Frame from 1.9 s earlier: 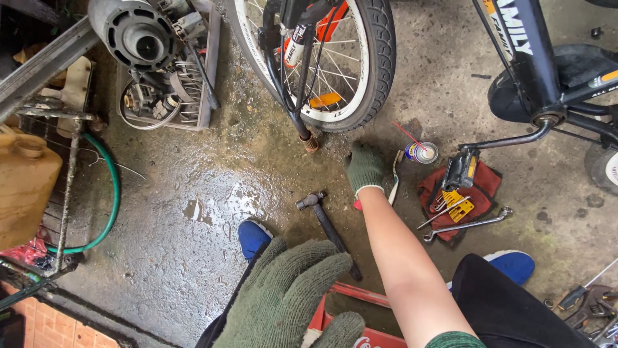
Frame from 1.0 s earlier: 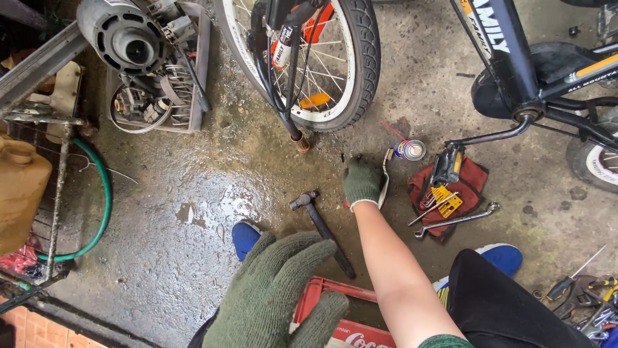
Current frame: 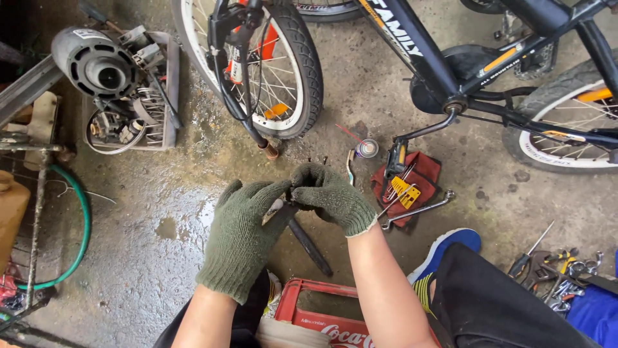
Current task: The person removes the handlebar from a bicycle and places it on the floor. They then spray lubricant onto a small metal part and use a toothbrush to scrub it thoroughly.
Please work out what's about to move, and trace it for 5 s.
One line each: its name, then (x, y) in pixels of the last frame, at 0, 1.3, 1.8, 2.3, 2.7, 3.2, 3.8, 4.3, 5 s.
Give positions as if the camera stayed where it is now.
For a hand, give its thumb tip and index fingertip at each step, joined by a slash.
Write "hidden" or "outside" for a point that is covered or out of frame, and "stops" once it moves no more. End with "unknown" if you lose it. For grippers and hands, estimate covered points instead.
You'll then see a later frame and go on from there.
small metal bolt: (289, 195) (296, 167) (280, 139) (280, 144) (280, 149) (283, 151) (287, 154) (287, 161) (295, 164)
blue lubricant spray can with red straw: (366, 149) (361, 143) (368, 133) (418, 202) (479, 259) (461, 254) (455, 283) (433, 292) (410, 278)
left hand: (291, 213)/(289, 186) (307, 181)/(296, 154) (292, 155)/(284, 136) (274, 145)/(268, 127) (274, 152)/(269, 132) (267, 158)/(268, 143) (284, 179)/(268, 148) (290, 182)/(271, 153) (299, 183)/(283, 159)
right hand: (298, 197)/(296, 185) (356, 148)/(369, 132) (358, 142)/(401, 95) (409, 188)/(487, 102) (520, 188)/(588, 111) (437, 184)/(567, 107) (397, 237)/(459, 207) (393, 246)/(430, 230) (375, 248)/(398, 221)

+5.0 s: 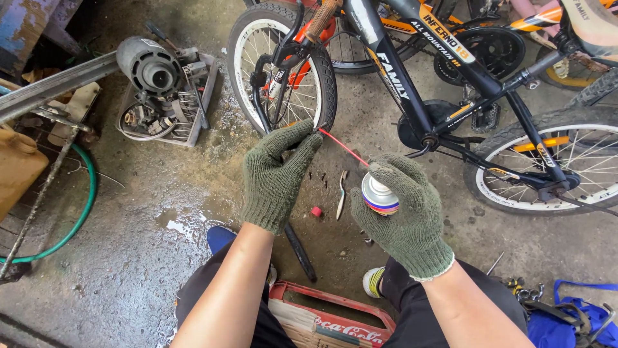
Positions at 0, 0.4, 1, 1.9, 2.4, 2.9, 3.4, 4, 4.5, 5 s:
blue lubricant spray can with red straw: (381, 192) (380, 193) (373, 192) (376, 188) (380, 194) (380, 193) (383, 191) (382, 191) (376, 166) (336, 181)
left hand: (319, 140)/(311, 125) (319, 141)/(311, 126) (320, 141)/(313, 127) (317, 141)/(309, 130) (320, 145)/(312, 131) (318, 146)/(312, 132) (318, 145)/(311, 132) (317, 146)/(311, 133) (305, 143)/(299, 128) (312, 141)/(305, 128)
right hand: (358, 201)/(376, 169) (356, 198)/(378, 164) (357, 194)/(375, 167) (352, 190)/(380, 154) (356, 193)/(372, 161) (357, 191)/(373, 161) (359, 191)/(376, 158) (361, 187)/(381, 157) (368, 164)/(395, 132) (328, 194)/(336, 175)

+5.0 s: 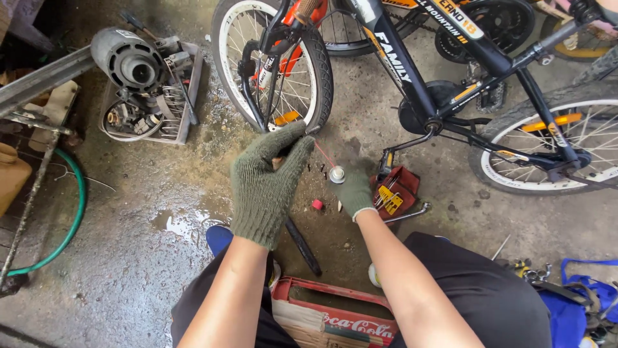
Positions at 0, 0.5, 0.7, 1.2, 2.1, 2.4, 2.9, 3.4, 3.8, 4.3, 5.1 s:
small metal bolt: (313, 130) (315, 137) (315, 138) (316, 144) (324, 123) (355, 139) (359, 145) (360, 147) (352, 140) (330, 122) (323, 122)
blue lubricant spray can with red straw: (337, 176) (320, 188) (321, 188) (327, 191) stops
white and green toothbrush: (340, 204) (340, 204) (340, 204) (341, 156) (523, 124) (503, 167) (483, 121) (479, 135) (438, 130) (394, 156) (378, 168)
left hand: (308, 139)/(300, 123) (313, 149)/(307, 131) (313, 146)/(303, 131) (311, 158)/(304, 141) (318, 125)/(319, 126) (352, 136)/(351, 137) (359, 144)/(357, 145) (356, 151)/(355, 146) (350, 146)/(348, 144) (325, 130)/(329, 131) (316, 130)/(320, 129)
right hand: (328, 185)/(335, 163) (315, 196)/(322, 184) (316, 201)/(327, 181) (344, 201)/(347, 195) (371, 142)/(376, 130) (379, 158)/(389, 151) (377, 149)/(371, 141) (376, 149)/(373, 144) (387, 150)/(380, 133) (383, 159)/(380, 145) (378, 160)/(374, 144)

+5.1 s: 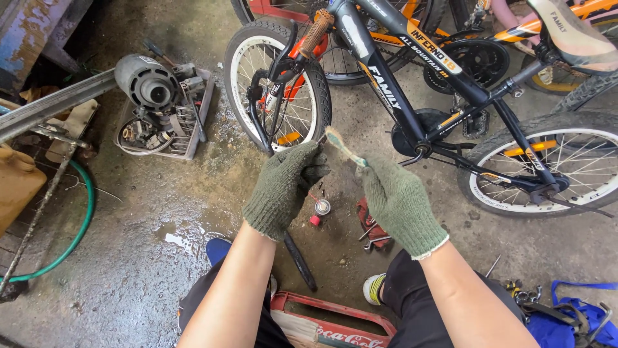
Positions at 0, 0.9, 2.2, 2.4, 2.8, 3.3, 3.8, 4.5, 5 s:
small metal bolt: (321, 140) hidden (346, 152) (342, 153) hidden hidden hidden (337, 157) (311, 140)
white and green toothbrush: (350, 154) (346, 157) (367, 132) (361, 134) (339, 153) (340, 156) (332, 162) (325, 172) (338, 159)
left hand: (315, 147)/(317, 146) (317, 148)/(318, 148) (344, 159)/(342, 151) (338, 159)/(340, 148) (332, 159)/(334, 148) (333, 158)/(334, 152) (333, 168)/(328, 162) (324, 165)/(325, 160) (310, 146)/(309, 143)
right hand: (366, 172)/(363, 160) (362, 171)/(360, 161) (349, 159)/(347, 156) (346, 158)/(348, 152) (335, 155)/(340, 148) (338, 172)/(341, 147) (346, 157)/(353, 151) (342, 169)/(344, 153) (349, 178)/(352, 167)

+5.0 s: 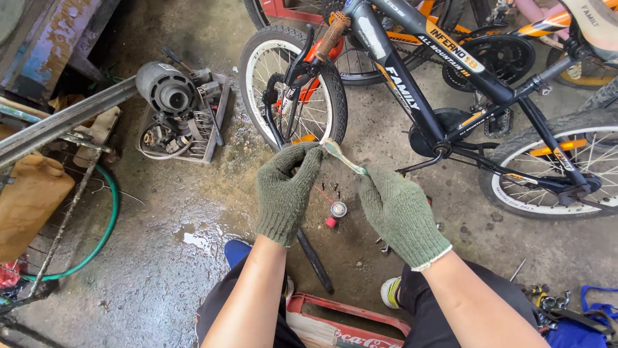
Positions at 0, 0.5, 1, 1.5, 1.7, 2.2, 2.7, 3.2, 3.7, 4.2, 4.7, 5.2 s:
small metal bolt: (322, 146) (327, 147) (320, 148) (331, 152) (321, 148) (320, 148) (313, 145) (316, 150) (344, 181) (371, 211) (363, 242) hidden
white and green toothbrush: (350, 164) (353, 160) (349, 170) (354, 165) (350, 169) (348, 167) (348, 173) (357, 164) (364, 176) (399, 198) (389, 225) (348, 264)
left hand: (321, 152)/(320, 149) (320, 151)/(319, 149) (314, 151)/(323, 154) (327, 156)/(333, 158) (323, 153)/(329, 156) (320, 150)/(327, 153) (309, 146)/(319, 146) (306, 153)/(310, 152) (316, 177)/(319, 174) (363, 219)/(361, 210) (354, 250)/(351, 230) (353, 271)/(348, 251)
right hand: (362, 183)/(365, 171) (360, 180)/(361, 175) (355, 190)/(348, 185) (356, 190)/(344, 187) (354, 192)/(346, 192) (349, 205)/(344, 195) (367, 206)/(355, 191) (363, 201)/(353, 183) (370, 204)/(370, 194) (387, 229)/(388, 207) (364, 252)/(374, 235) (355, 271)/(354, 262)

